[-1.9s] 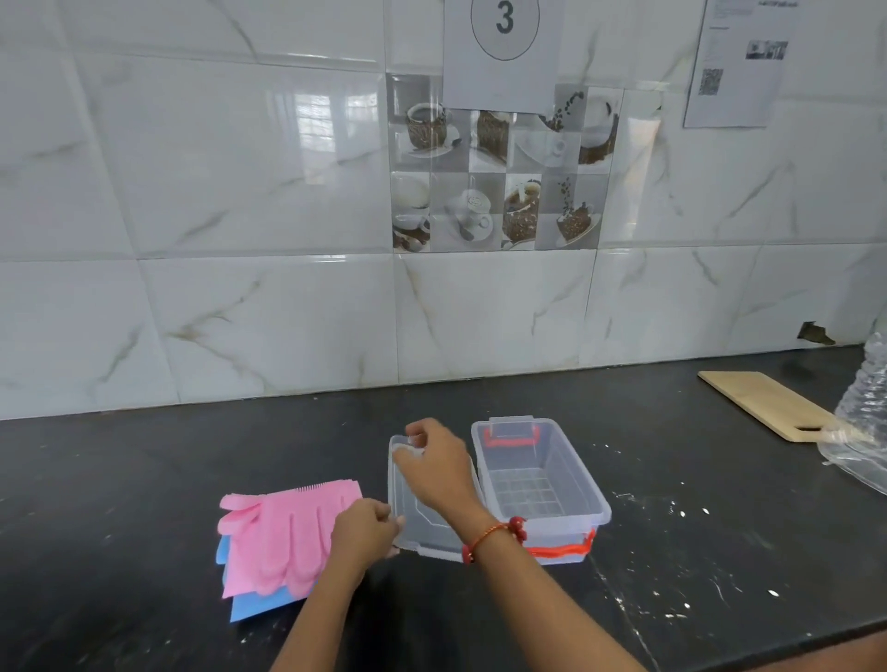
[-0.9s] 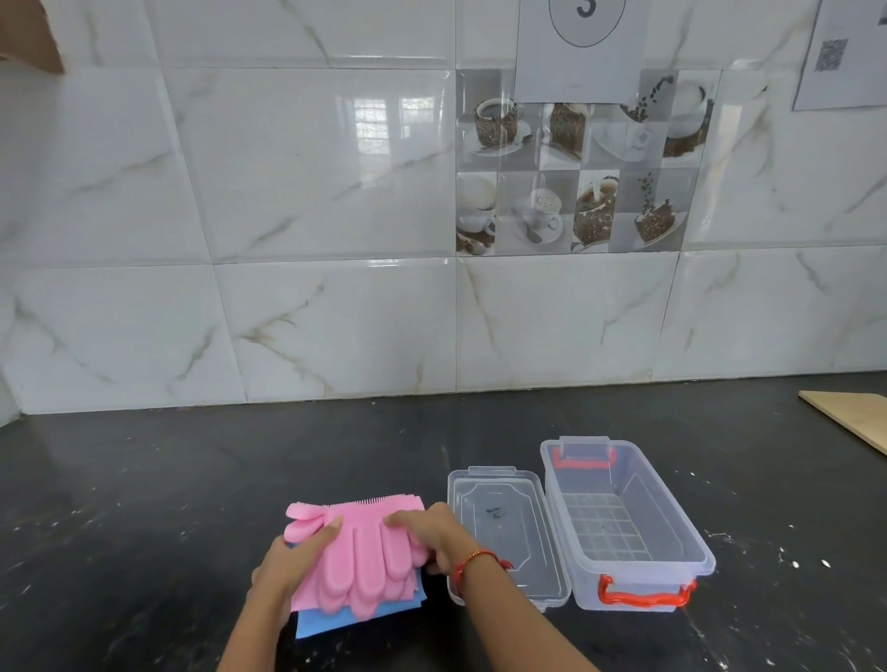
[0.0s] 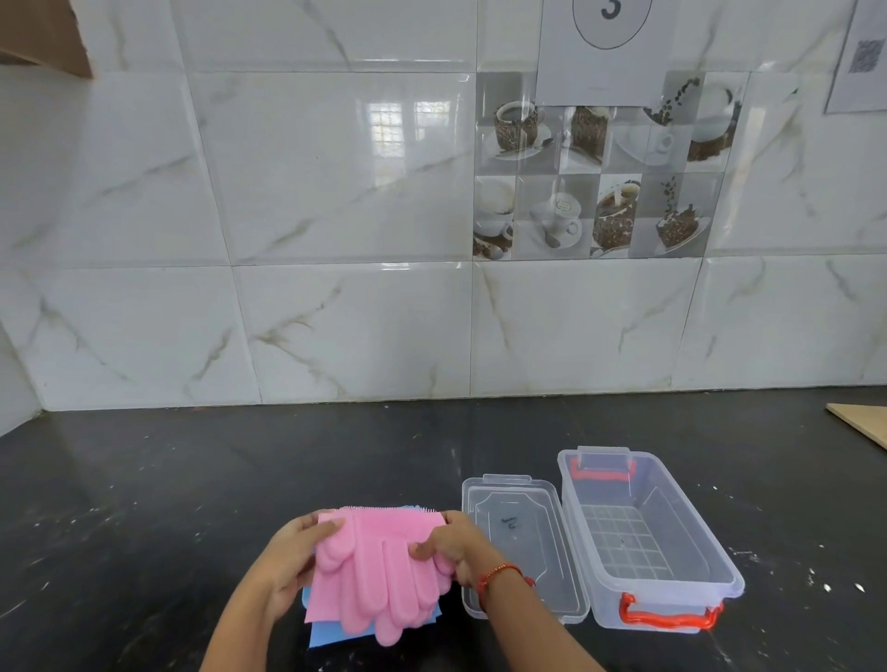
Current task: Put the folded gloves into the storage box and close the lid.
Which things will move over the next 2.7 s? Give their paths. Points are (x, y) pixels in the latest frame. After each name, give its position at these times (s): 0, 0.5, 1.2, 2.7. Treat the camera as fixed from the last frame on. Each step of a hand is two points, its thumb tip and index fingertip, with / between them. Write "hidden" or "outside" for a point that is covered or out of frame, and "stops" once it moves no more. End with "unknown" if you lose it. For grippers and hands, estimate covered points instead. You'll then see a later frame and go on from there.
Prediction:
folded pink rubber gloves: (377, 571) (380, 577) (396, 564) (621, 471)
left hand: (341, 523)/(351, 525) (365, 546)/(369, 536) (371, 532)/(371, 519) (586, 443)/(558, 438)
right hand: (410, 557)/(421, 534) (411, 560)/(426, 520) (420, 525)/(429, 506) (641, 451)/(665, 452)

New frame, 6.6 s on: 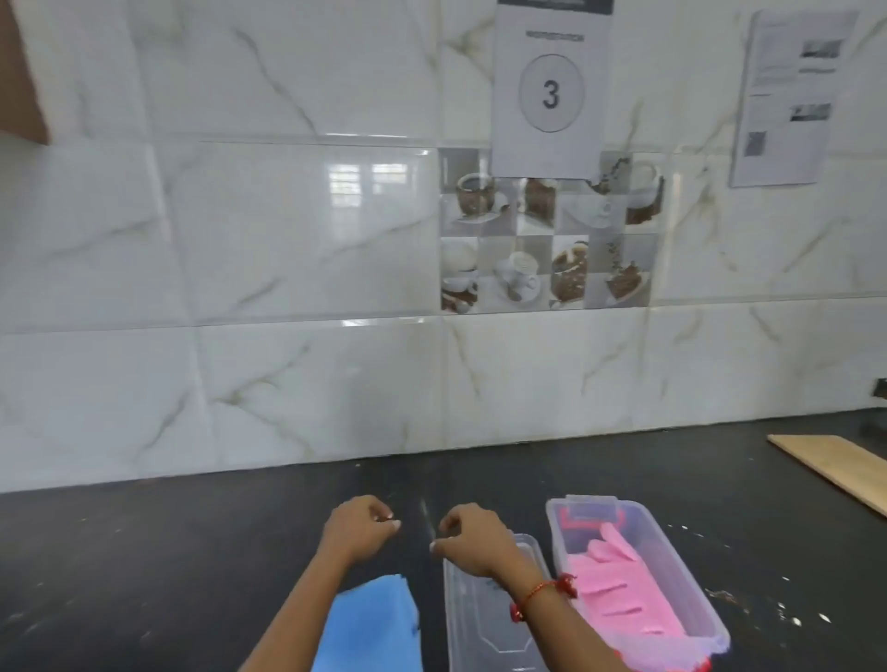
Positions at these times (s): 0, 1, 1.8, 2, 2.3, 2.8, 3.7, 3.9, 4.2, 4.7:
folded blue rubber gloves: (371, 630) (351, 659) (343, 654) (346, 663) (348, 668) (409, 560) (628, 546) (627, 555) (626, 568) (633, 567)
left hand: (400, 521)/(390, 513) (325, 607)/(277, 625) (322, 610)/(309, 622) (326, 621)/(322, 633) (322, 615)/(321, 623) (385, 516)/(394, 517) (627, 555)/(625, 557) (628, 572)/(636, 570) (628, 588)/(627, 590) (620, 575)/(596, 593)
right hand: (435, 539)/(446, 527) (348, 620)/(390, 596) (352, 611)/(368, 611) (360, 612)/(370, 624) (359, 621)/(374, 609) (422, 518)/(426, 512) (597, 511)/(584, 496) (592, 530)/(578, 518) (592, 544)/(572, 530) (593, 528)/(581, 493)

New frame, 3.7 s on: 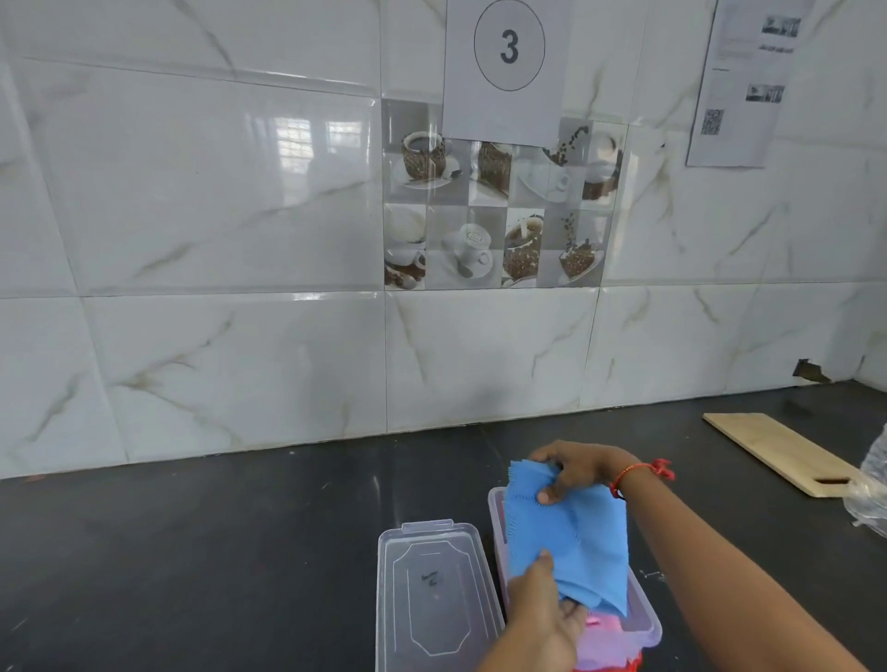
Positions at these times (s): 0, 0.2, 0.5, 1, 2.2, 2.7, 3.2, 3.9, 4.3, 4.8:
folded blue rubber gloves: (568, 539) (566, 548) (565, 559) (573, 561) (571, 561) (568, 556) (560, 571) (556, 572) (552, 569) (563, 577)
left hand: (566, 550)/(564, 551) (566, 567)/(575, 565) (566, 581)/(566, 581) (558, 572)/(533, 594) (555, 582)/(547, 566) (562, 602)/(554, 569) (537, 600)/(548, 577) (532, 597)/(529, 570) (537, 586)/(523, 564) (555, 572)/(543, 555)
right hand: (539, 500)/(527, 484) (533, 520)/(521, 507) (533, 534)/(514, 519) (534, 518)/(524, 480) (562, 532)/(557, 525) (561, 515)/(558, 511) (551, 514)/(544, 484) (562, 558)/(554, 511) (575, 561)/(575, 575) (549, 520)/(538, 494)

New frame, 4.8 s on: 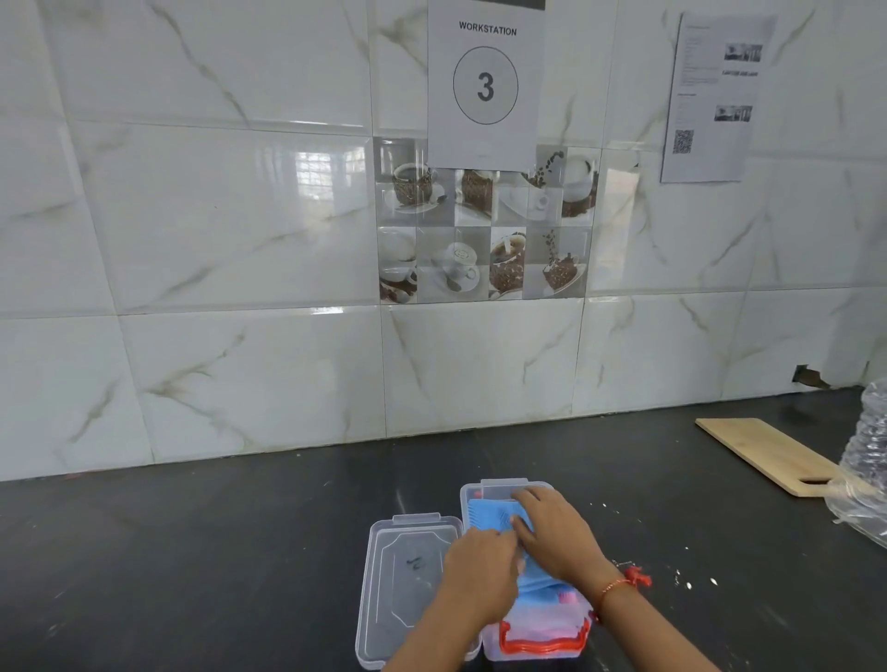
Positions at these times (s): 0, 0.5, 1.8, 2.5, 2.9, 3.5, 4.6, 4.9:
clear plastic lid: (412, 587) (412, 587) (507, 495) (528, 519) (523, 528) (524, 545) (520, 561) (523, 566)
left hand: (516, 550)/(510, 537) (353, 544)/(352, 539) (457, 484)/(424, 468) (492, 532)/(472, 515) (484, 547)/(476, 539) (497, 501)/(457, 480) (492, 460)/(468, 469) (496, 475)/(479, 486)
right hand: (514, 505)/(508, 484) (371, 639)/(380, 617) (553, 556)/(551, 548) (588, 599)/(589, 582) (585, 593)/(590, 589) (591, 584)/(595, 578) (587, 587)/(555, 618) (552, 569)/(542, 608)

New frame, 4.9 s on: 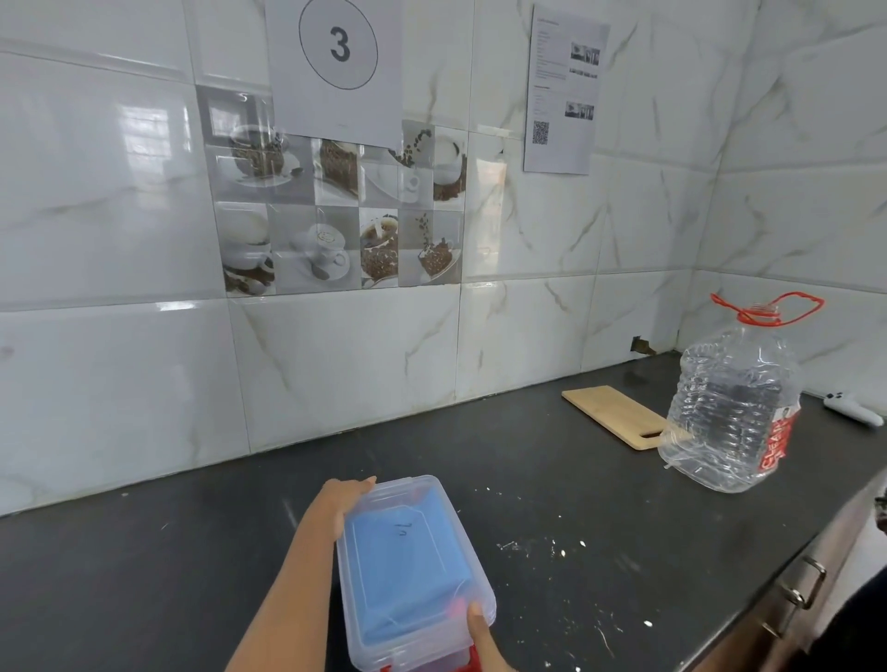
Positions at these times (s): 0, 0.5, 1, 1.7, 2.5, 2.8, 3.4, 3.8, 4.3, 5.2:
folded blue rubber gloves: (407, 564) (407, 564) (407, 564) (407, 564) (407, 564) (407, 564) (407, 564) (407, 564) (390, 576) (392, 572)
left hand: (377, 481)/(360, 495) (367, 477)/(368, 479) (349, 482)/(355, 479) (359, 503)/(362, 487) (377, 486)/(364, 499) (375, 476)/(345, 503) (376, 475)/(363, 491) (339, 489)/(336, 489) (330, 504)/(327, 516) (328, 514)/(321, 515)
right hand: (435, 582)/(429, 621) (427, 621)/(453, 582) (427, 658)/(450, 638) (424, 623)/(441, 632) (415, 632)/(438, 635) (413, 634)/(443, 628) (411, 647)/(416, 571) (425, 520)/(452, 525) (442, 511)/(449, 511) (361, 482)/(392, 497)

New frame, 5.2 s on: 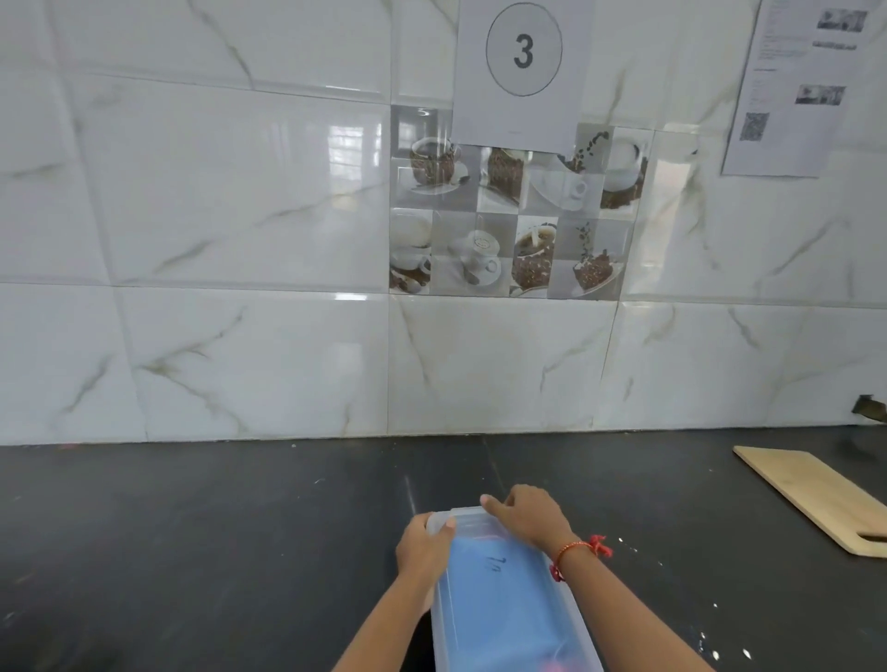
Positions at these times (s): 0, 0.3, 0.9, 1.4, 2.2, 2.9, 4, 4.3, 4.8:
folded blue rubber gloves: (504, 604) (506, 603) (512, 602) (511, 605) (451, 597) (417, 597) (418, 609) stops
clear plastic lid: (509, 601) (508, 601) (510, 589) (510, 595) (448, 588) (416, 596) (418, 606) stops
clear storage box with red latches: (509, 615) (509, 616) (511, 605) (511, 611) (448, 601) (417, 606) (418, 623) stops
left hand: (448, 519)/(441, 516) (452, 516)/(445, 515) (469, 498)/(469, 501) (464, 501)/(470, 508) (416, 502)/(423, 514) (388, 523)/(370, 502) (385, 528)/(384, 529) (385, 526)/(390, 512) (381, 528)/(382, 516)
right hand: (483, 495)/(513, 522) (483, 494)/(511, 514) (529, 482)/(521, 506) (523, 527)/(515, 534) (477, 540)/(485, 538) (436, 483)/(428, 542) (411, 515)/(416, 514) (396, 608)/(402, 518) outside

